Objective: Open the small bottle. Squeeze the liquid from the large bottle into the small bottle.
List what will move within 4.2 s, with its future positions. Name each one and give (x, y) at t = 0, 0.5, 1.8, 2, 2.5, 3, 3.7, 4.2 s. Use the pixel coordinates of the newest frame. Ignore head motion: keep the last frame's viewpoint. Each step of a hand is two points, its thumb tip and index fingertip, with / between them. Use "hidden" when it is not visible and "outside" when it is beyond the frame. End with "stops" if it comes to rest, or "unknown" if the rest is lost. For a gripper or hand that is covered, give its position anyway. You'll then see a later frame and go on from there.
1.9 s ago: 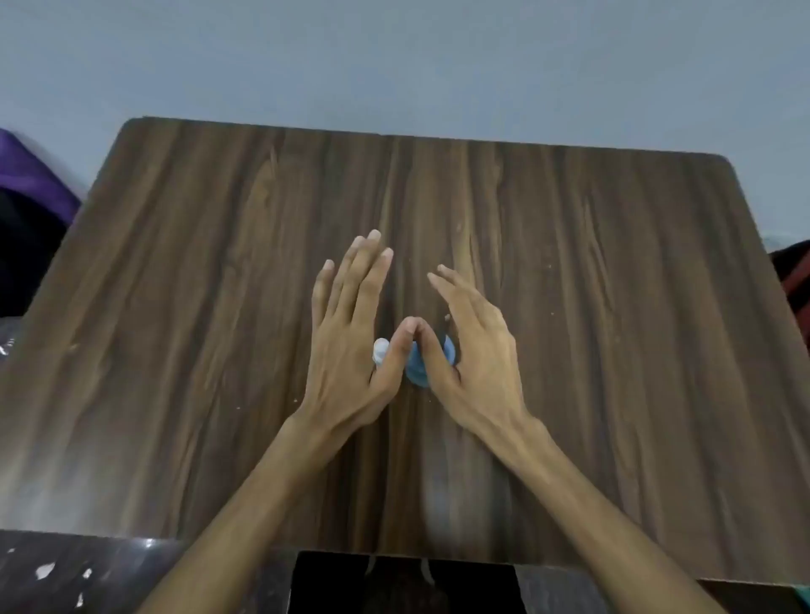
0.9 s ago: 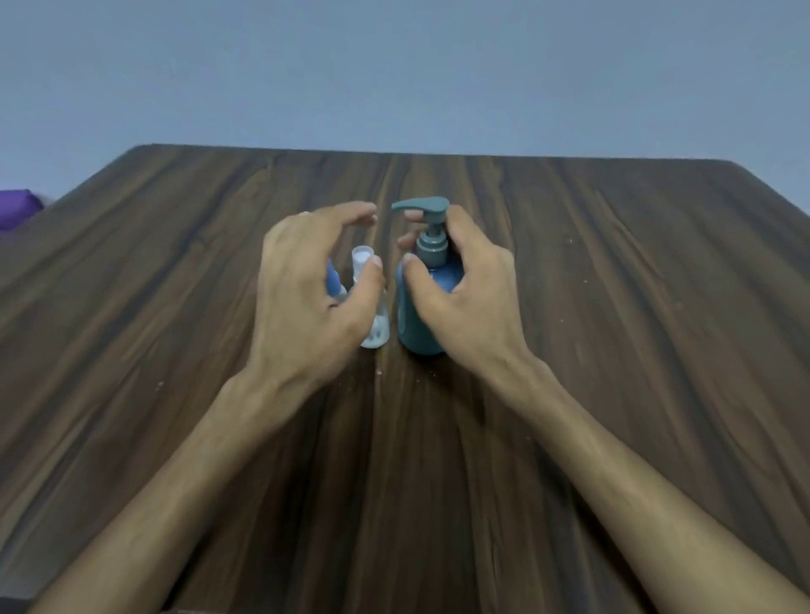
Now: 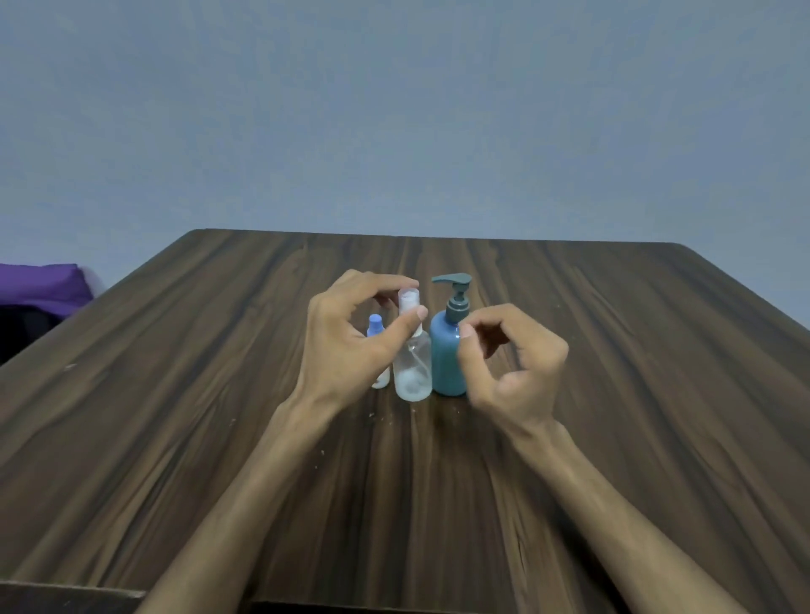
small clear plastic bottle: (413, 368) (414, 416) (421, 413) (422, 393) (427, 400) (425, 394) (445, 381) (425, 389)
white spray cap with tube: (409, 304) (423, 355) (396, 367) (412, 350) (414, 356) (369, 334) (371, 354) (397, 426)
left hand: (414, 307)/(408, 287) (430, 350)/(446, 347) (448, 368)/(435, 361) (420, 359)/(436, 352) (433, 363)/(437, 358) (381, 334)/(386, 343) (380, 350)/(376, 349) (406, 423)/(399, 414)
right hand: (471, 324)/(467, 329) (400, 399)/(397, 381) (403, 421)/(400, 398) (402, 402)/(414, 385) (407, 407)/(416, 385) (404, 411)/(422, 388) (421, 389)/(452, 380) (398, 395)/(431, 390)

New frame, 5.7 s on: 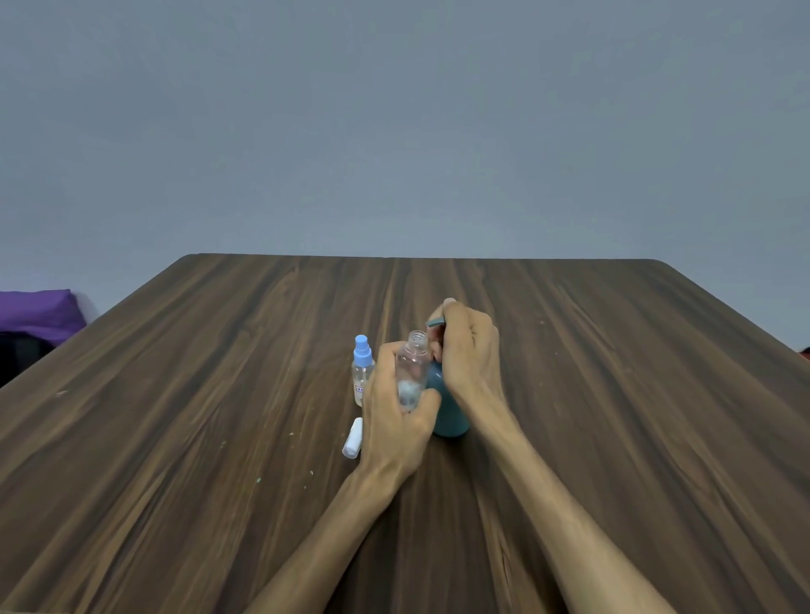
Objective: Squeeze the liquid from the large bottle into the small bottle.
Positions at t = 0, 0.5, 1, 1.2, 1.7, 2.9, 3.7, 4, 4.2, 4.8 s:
left hand: (426, 389)/(424, 356) (432, 385)/(431, 347) (426, 378)/(429, 328) (430, 382)/(429, 339) (441, 368)/(431, 336) stops
right hand: (448, 308)/(439, 346) (447, 314)/(420, 324) (434, 316)/(418, 340) (428, 319)/(416, 343) (421, 312)/(411, 342) (422, 315)/(427, 337) (423, 312)/(433, 336) stops

